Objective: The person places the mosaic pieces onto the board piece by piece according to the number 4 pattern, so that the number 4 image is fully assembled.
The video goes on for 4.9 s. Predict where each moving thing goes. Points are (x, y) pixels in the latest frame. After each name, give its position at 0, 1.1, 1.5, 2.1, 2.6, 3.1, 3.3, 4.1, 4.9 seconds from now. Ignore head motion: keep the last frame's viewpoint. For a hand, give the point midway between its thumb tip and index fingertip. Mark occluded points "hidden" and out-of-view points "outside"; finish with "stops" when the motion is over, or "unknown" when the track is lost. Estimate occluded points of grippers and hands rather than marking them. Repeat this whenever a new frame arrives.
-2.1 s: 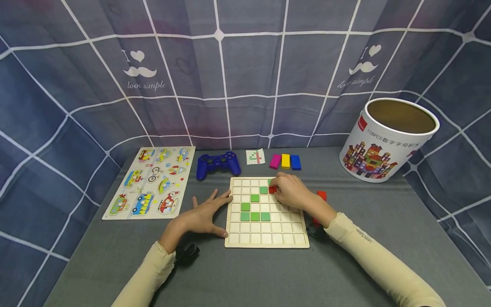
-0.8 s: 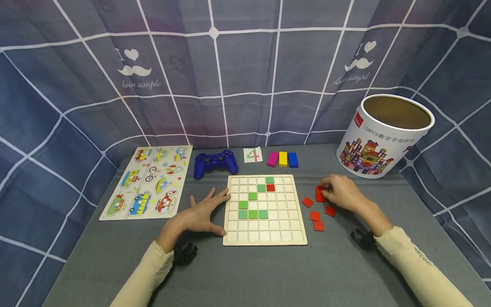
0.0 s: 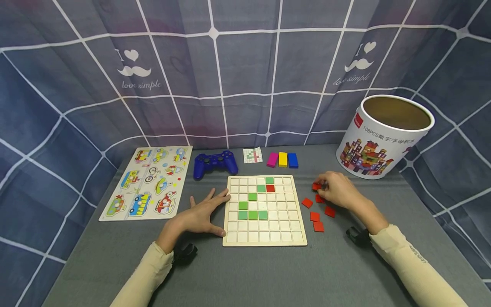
red square mosaic tile: (316, 187) (271, 197) stops
red square mosaic tile: (308, 203) (308, 203) (308, 203) (308, 203) (307, 202) (299, 199) (291, 201) (272, 205) (272, 205)
right hand: (317, 189) (272, 199) (272, 199) (305, 199) (305, 204) (296, 203) (287, 205) (270, 208) (313, 201)

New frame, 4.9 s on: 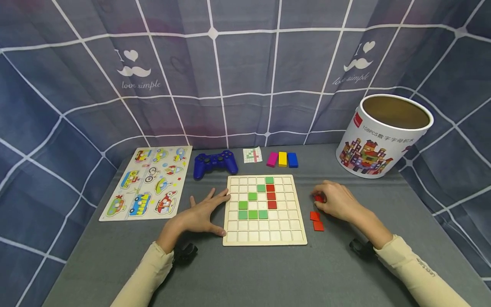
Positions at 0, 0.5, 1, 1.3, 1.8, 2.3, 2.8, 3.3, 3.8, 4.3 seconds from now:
red square mosaic tile: (318, 198) (318, 196) (302, 200) (290, 207) (274, 213) stops
red square mosaic tile: (330, 211) (330, 211) (330, 211) (330, 211) (330, 211) (330, 211) (330, 210) (330, 210) (321, 210) (291, 214)
right hand: (312, 200) (316, 198) (298, 203) (286, 211) (272, 217) (277, 217) (313, 214) (328, 214) (320, 214) (289, 218)

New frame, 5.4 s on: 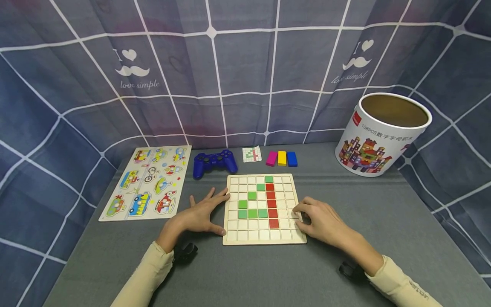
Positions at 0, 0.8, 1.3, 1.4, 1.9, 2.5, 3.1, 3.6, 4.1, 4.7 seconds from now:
red square mosaic tile: hidden (318, 225) (317, 228) (313, 228) (283, 232) (275, 233) stops
red square mosaic tile: (314, 214) (314, 214) (314, 214) (314, 214) (314, 214) (314, 214) (314, 214) (311, 212) (291, 212) (283, 213)
right hand: (294, 220) (319, 224) (315, 233) (311, 232) (281, 237) (274, 237) (315, 219) (312, 217) (294, 215) (284, 216)

